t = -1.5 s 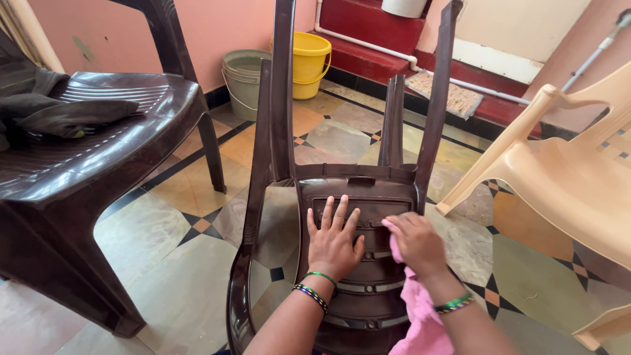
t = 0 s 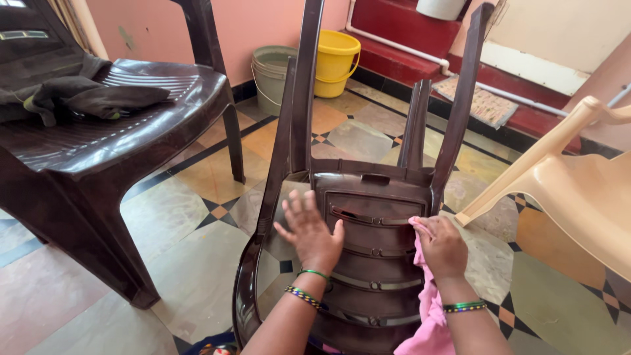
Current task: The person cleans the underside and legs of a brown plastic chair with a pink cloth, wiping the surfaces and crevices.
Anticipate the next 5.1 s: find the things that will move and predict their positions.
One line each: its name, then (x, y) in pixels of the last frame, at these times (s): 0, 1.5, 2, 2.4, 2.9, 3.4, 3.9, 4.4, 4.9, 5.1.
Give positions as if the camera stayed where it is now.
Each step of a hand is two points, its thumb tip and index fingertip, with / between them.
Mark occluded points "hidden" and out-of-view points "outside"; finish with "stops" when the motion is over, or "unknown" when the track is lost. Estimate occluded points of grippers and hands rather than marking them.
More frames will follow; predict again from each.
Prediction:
pink cloth: (430, 306) (395, 308) (397, 311) (392, 316) (383, 323) (389, 301) (412, 307) (406, 283) (396, 308) (391, 315)
brown plastic chair: (371, 212) (367, 212) (368, 211) (369, 211) (369, 212) (370, 210) (368, 203) (367, 196) (374, 204) (374, 209)
left hand: (340, 222)/(309, 190) (329, 222)/(314, 226) (330, 223)/(313, 228) (331, 224)/(315, 228) (330, 223)/(312, 228) (325, 216)/(315, 224) (327, 210)/(311, 207) (328, 201)/(309, 192) (328, 214)/(309, 202) (328, 218)/(310, 206)
right hand: (414, 224)/(417, 222) (369, 257)/(369, 252) (359, 259)/(359, 253) (361, 262)/(362, 254) (338, 255)/(337, 248) (328, 248)/(330, 243) (400, 232)/(402, 227) (400, 217)/(399, 213) (381, 249)/(382, 240) (375, 265)/(365, 257)

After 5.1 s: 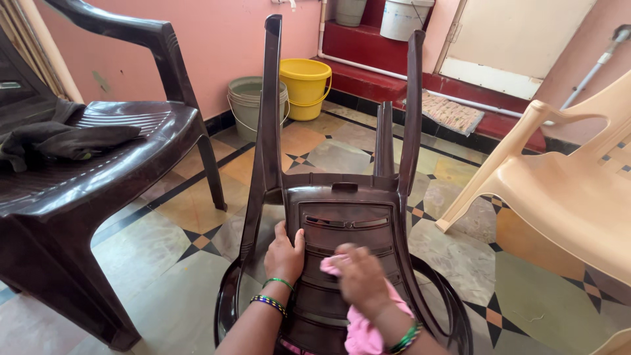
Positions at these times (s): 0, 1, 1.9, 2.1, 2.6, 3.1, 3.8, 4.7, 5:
pink cloth: (365, 316) (403, 292) (394, 289) (399, 301) (382, 323) (341, 266) (294, 272) (273, 263) (271, 275)
left hand: (300, 230)/(283, 221) (346, 228)/(344, 205) (343, 228)/(340, 204) (343, 229)/(341, 205) (346, 221)/(345, 208) (321, 218)/(316, 197) (279, 310)/(276, 303) (306, 294)/(313, 267) (289, 267)/(275, 253)
right hand: (346, 270)/(336, 264) (398, 213)/(400, 199) (386, 202)/(393, 195) (385, 233)/(393, 211) (342, 277)/(337, 270) (372, 237)/(383, 214) (375, 243)/(384, 220) stops

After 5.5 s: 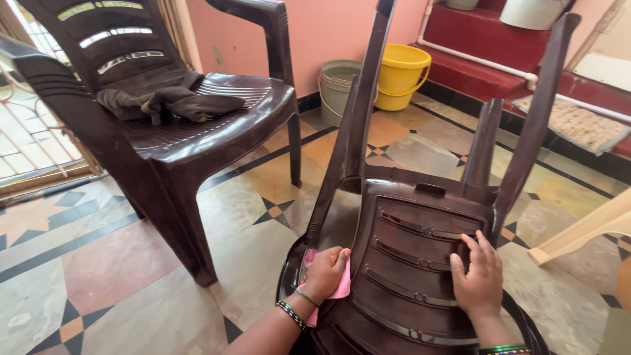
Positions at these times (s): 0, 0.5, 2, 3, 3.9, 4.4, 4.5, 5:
pink cloth: (333, 281) (382, 238) (377, 209) (379, 222) (364, 226) (367, 232) (376, 203) (383, 219)
left hand: (346, 252)/(342, 260) (384, 247)/(386, 219) (395, 189)/(384, 176) (402, 196)/(391, 183) (401, 195)/(391, 173) (400, 174)/(396, 178) (415, 182)/(421, 179) (395, 197)/(393, 194)

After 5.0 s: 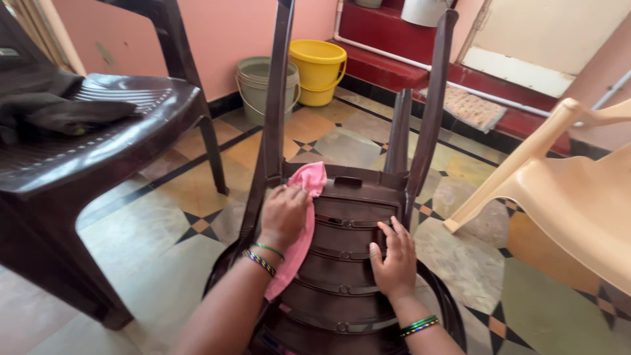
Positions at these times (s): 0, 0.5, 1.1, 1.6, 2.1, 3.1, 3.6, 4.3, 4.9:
pink cloth: (301, 222) (294, 259) (348, 285) (353, 297) (371, 282) (359, 293) (354, 300) (385, 269) (369, 318)
left hand: (309, 198)/(307, 195) (364, 242)/(361, 242) (355, 224)/(361, 207) (356, 225)/(352, 199) (356, 222)/(352, 197) (354, 222)/(351, 199) (355, 223)/(351, 199) stops
right hand: (373, 244)/(382, 224) (363, 259)/(384, 228) (389, 247)/(371, 248) (463, 256)/(420, 263) (515, 256)/(507, 246) (405, 245)/(405, 242) (406, 253)/(408, 254) (428, 183)/(428, 176) (419, 272)/(417, 269)

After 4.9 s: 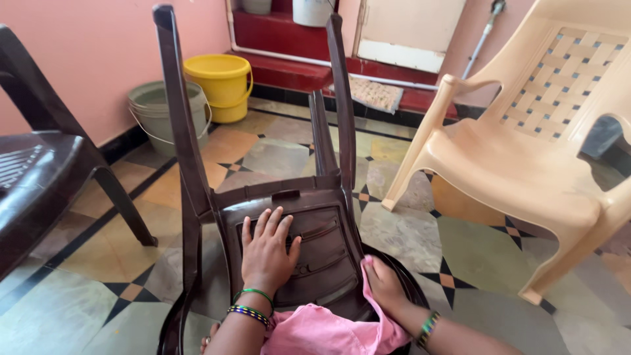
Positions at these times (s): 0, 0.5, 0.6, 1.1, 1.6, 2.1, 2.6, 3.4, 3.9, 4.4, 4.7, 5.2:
pink cloth: (333, 327) (334, 295) (334, 311) (344, 321) (337, 328) (353, 310) (327, 315) (329, 303) (287, 290) (293, 303) (289, 300) (288, 286)
left hand: (299, 240)/(289, 216) (294, 238)/(284, 215) (297, 239)/(286, 216) (295, 239)/(284, 216) (296, 239)/(285, 217) (294, 243)/(284, 221) (292, 255)/(283, 234) outside/(285, 342) (191, 286)/(195, 278) (245, 270)/(219, 253) (209, 270)/(211, 272) (177, 285)/(186, 284)
right hand: (368, 264)/(365, 261) (343, 207)/(346, 203) (351, 231)/(352, 232) (359, 212)/(354, 218) (361, 260)/(363, 265) (379, 241)/(369, 244) (308, 241)/(304, 219) (309, 244)/(306, 219) (307, 242)/(305, 211) (309, 253)/(304, 223) (309, 250)/(305, 223) (333, 224)/(331, 216)

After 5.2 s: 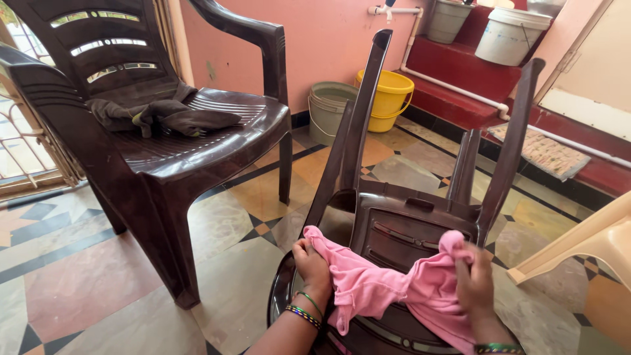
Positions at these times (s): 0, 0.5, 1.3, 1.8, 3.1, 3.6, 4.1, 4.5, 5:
pink cloth: (392, 286) (391, 265) (397, 271) (393, 306) (389, 322) (394, 321) (391, 314) (386, 264) (407, 295)
left hand: (306, 239)/(311, 242) (325, 170)/(326, 173) (373, 174)/(353, 159) (338, 283)/(337, 286) (319, 317)/(308, 314) (336, 291)/(329, 289) (309, 302)/(309, 289) (348, 164)/(348, 165) (350, 246)/(349, 244)
right hand: (459, 254)/(460, 246) (466, 289)/(459, 283) (458, 288)/(458, 277) (453, 286)/(450, 276) (454, 284)/(450, 275) (454, 284)/(445, 275) (451, 281)/(446, 269) (459, 293)/(443, 278) (460, 289)/(457, 271)

